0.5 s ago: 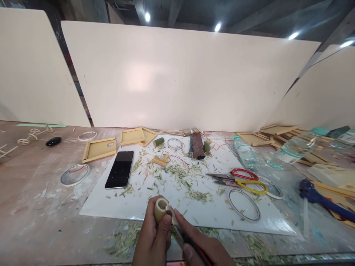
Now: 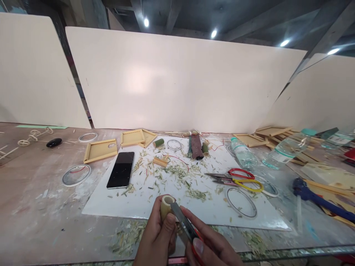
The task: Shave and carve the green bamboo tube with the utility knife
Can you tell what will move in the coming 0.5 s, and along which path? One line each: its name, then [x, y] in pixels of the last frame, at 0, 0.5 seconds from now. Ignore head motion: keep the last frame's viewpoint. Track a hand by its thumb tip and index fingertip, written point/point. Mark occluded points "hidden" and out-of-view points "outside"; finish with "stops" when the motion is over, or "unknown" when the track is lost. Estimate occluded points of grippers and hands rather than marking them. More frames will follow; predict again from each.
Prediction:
red and black utility knife: [189, 231] [197, 211]
left hand: [174, 208]/[172, 199] [173, 206]/[182, 209]
right hand: [195, 238]/[177, 209] [199, 209]/[188, 192]

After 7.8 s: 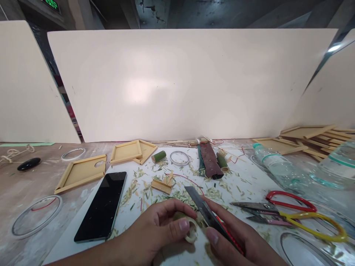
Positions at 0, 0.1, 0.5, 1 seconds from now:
short pale green bamboo tube: [186, 227] [188, 229] [188, 234] [189, 242]
red and black utility knife: hidden [216, 219] [213, 228] [212, 236]
left hand: [192, 221]/[194, 216] [194, 229]/[193, 212] [200, 237]/[190, 221] [202, 253]/[191, 232]

